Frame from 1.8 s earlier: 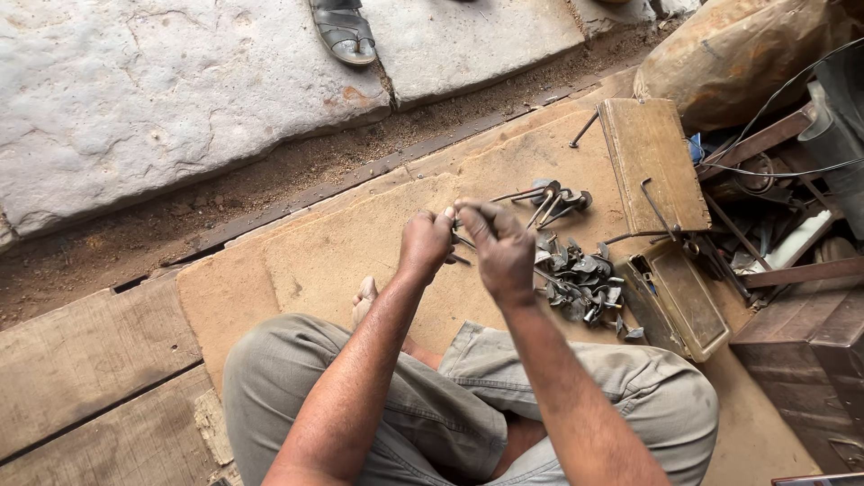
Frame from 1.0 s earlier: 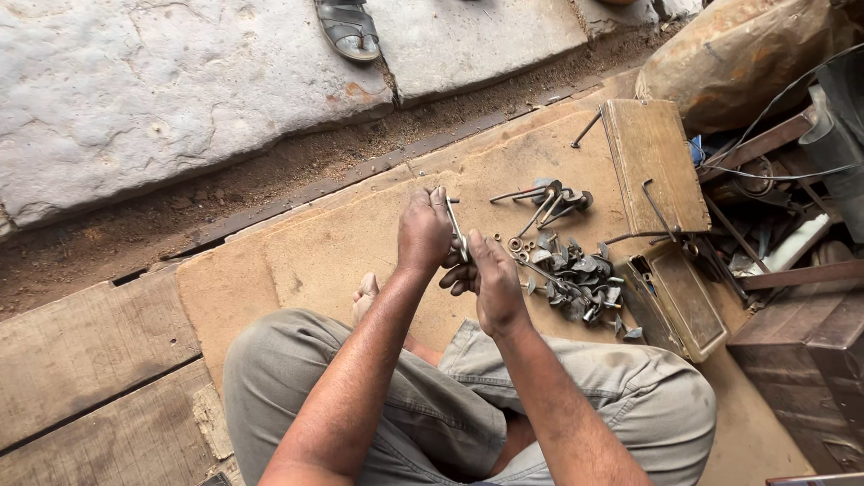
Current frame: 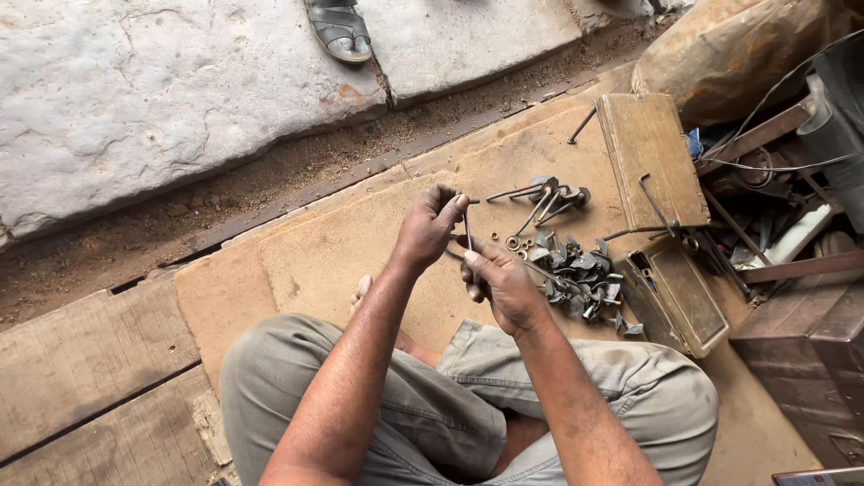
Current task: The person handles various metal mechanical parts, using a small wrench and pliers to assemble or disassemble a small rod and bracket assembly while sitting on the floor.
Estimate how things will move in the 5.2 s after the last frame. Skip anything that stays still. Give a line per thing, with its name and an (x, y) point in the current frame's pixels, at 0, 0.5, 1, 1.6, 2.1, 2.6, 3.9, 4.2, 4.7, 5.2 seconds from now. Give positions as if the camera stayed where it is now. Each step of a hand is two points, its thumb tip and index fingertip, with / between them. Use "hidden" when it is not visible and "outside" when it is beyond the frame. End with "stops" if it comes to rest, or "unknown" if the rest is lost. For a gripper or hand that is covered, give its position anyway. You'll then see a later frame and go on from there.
small steel open-ended wrench: (470, 238) (464, 236) (480, 240) (494, 232) (495, 223) (481, 211) (476, 189) (516, 178) (524, 209) (451, 240)
threaded rod and bracket assembly with nut: (464, 201) (461, 204) (467, 219) (481, 256) (484, 256) (474, 240) (457, 215) (456, 209) (442, 208) (442, 202)
left hand: (466, 196)/(461, 202) (451, 192)/(453, 211) (461, 205)/(456, 226) (485, 243)/(474, 266) (487, 245)/(475, 259) (476, 233)/(464, 246) (453, 203)/(454, 219) (442, 199)/(463, 211) (426, 194)/(450, 202) (431, 192)/(452, 191)
right hand: (470, 255)/(456, 242) (459, 261)/(456, 238) (479, 257)/(477, 239) (499, 218)/(496, 221) (500, 190)/(495, 196) (484, 177)/(481, 167) (489, 167)/(504, 153) (534, 157)/(545, 163) (522, 223)/(513, 216) (456, 253)/(442, 254)

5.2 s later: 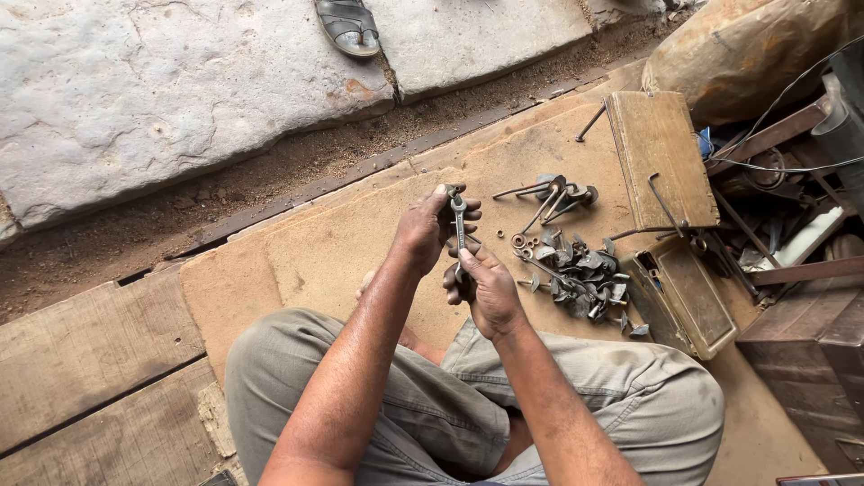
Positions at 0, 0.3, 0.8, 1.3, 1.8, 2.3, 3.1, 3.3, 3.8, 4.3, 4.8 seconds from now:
small steel open-ended wrench: (460, 236) (461, 232) (468, 235) (471, 240) (503, 232) (477, 249) (473, 242) (470, 246) (490, 240) (477, 248) (471, 247)
threaded rod and bracket assembly with nut: (451, 197) (464, 199) (467, 200) (469, 208) (473, 222) (469, 207) (473, 210) (470, 213) (470, 224) (461, 204) (467, 208)
left hand: (440, 187)/(462, 186) (454, 190)/(471, 184) (460, 190)/(467, 203) (463, 194)/(465, 214) (469, 209)/(471, 231) (463, 198)/(471, 207) (468, 202)/(473, 203) (469, 202)/(469, 210) (470, 210)/(465, 231) (456, 192)/(457, 207) (465, 200)/(466, 210)
right hand: (466, 249)/(451, 249) (461, 243)/(446, 244) (466, 248)/(454, 241) (463, 263)/(459, 258) (502, 240)/(503, 236) (472, 266)/(465, 268) (471, 251)/(457, 255) (467, 256)/(464, 262) (488, 248)/(488, 249) (472, 266)/(466, 267) (469, 250)/(459, 254)

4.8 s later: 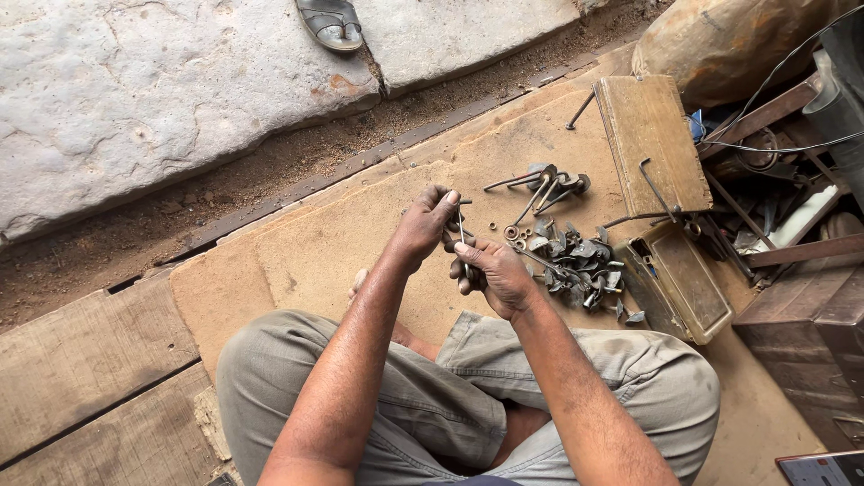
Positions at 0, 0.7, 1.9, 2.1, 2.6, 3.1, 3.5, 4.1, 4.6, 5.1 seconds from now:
small steel open-ended wrench: (463, 242) (459, 238) (459, 252) (458, 246) (459, 238) (491, 228) (466, 251) (462, 235) (450, 240) (493, 221)
threaded rod and bracket assembly with nut: (458, 203) (458, 204) (456, 205) (460, 206) (460, 204) (462, 220) (455, 209) (459, 207) (453, 206) (450, 211)
left hand: (455, 194)/(458, 204) (454, 191)/(456, 203) (452, 192)/(458, 199) (455, 195)/(460, 198) (457, 193)/(460, 203) (464, 205)/(462, 229) (451, 196)/(455, 207) (457, 199)/(459, 201) (450, 193)/(451, 208) (448, 197)/(451, 219)
right hand: (461, 245)/(451, 249) (456, 248)/(444, 246) (454, 267)/(448, 269) (456, 253)/(447, 256) (453, 249)/(445, 252) (482, 233)/(484, 228) (460, 270)/(455, 271) (464, 238)/(446, 247) (444, 255)/(439, 259) (495, 227)/(497, 224)

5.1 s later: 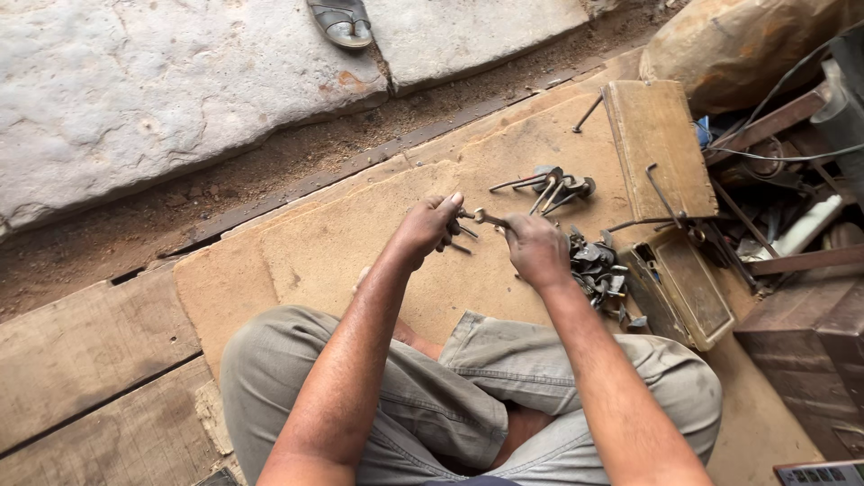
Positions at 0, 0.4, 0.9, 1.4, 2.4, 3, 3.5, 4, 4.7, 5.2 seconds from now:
small steel open-ended wrench: (502, 223) (468, 247) (462, 243) (495, 216) (459, 238) (517, 227) (464, 241) (468, 236) (509, 219) (464, 243)
left hand: (459, 197)/(461, 220) (455, 194)/(459, 203) (457, 194)/(461, 206) (458, 199)/(458, 218) (456, 193)/(457, 204) (461, 194)/(457, 208) (453, 190)/(458, 198) (463, 197)/(464, 196) (449, 190)/(452, 213) (451, 193)/(457, 202)
right hand: (504, 229)/(506, 226) (464, 261)/(454, 263) (459, 252)/(450, 255) (506, 218)/(504, 213) (457, 255)/(449, 256) (511, 239)/(515, 229) (463, 255)/(451, 256) (468, 242)/(451, 244) (513, 232)/(516, 222) (462, 254)/(450, 256)

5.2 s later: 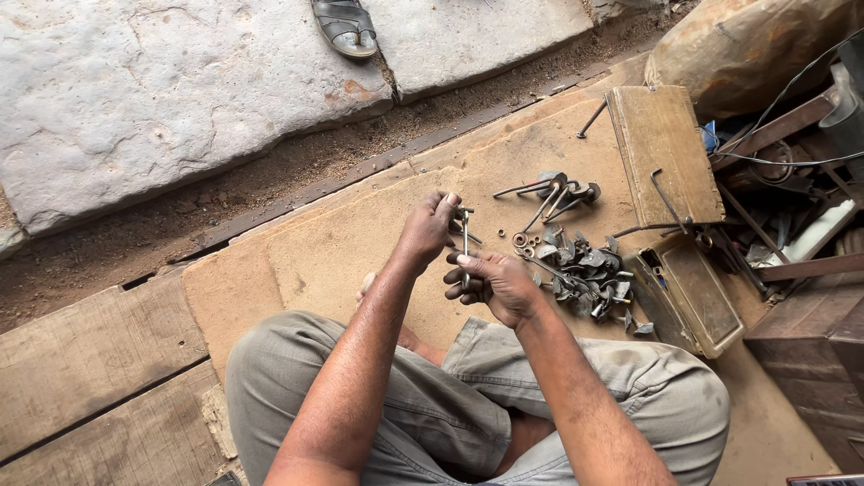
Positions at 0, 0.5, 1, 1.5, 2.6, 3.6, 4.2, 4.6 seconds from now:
small steel open-ended wrench: (466, 247) (471, 236) (471, 239) (505, 207) (500, 210) stops
left hand: (453, 196)/(460, 205) (463, 199)/(464, 200) (456, 192)/(460, 215) (453, 202)/(453, 229) (466, 197)/(467, 223) stops
right hand: (464, 258)/(452, 260) (473, 244)/(455, 247) (470, 262)/(469, 256) (505, 213)/(505, 209) (475, 221)/(476, 217) (477, 213)/(476, 215) (476, 222)/(477, 215) (482, 222)/(477, 223)

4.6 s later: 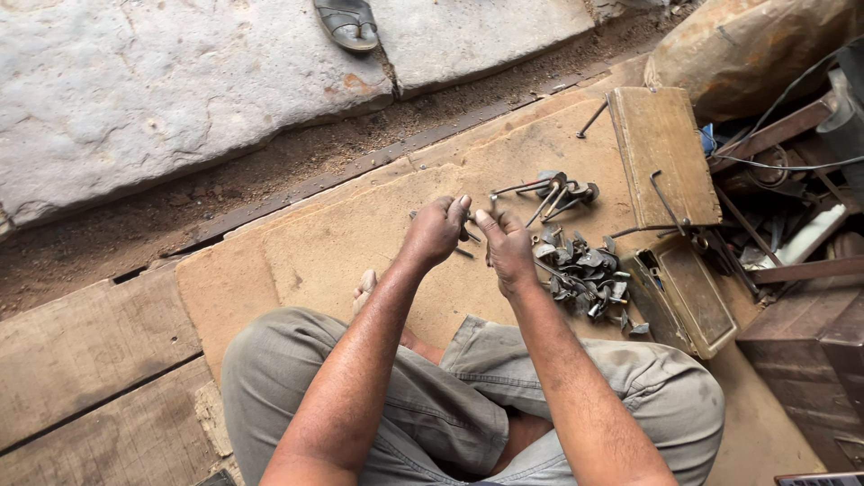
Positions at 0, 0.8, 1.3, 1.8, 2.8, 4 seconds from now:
small steel open-ended wrench: (494, 213) (506, 215) (511, 217) (511, 215) (514, 220) (518, 221)
right hand: (481, 220)/(476, 221) (488, 233)/(480, 218) (491, 232)/(480, 217) stops

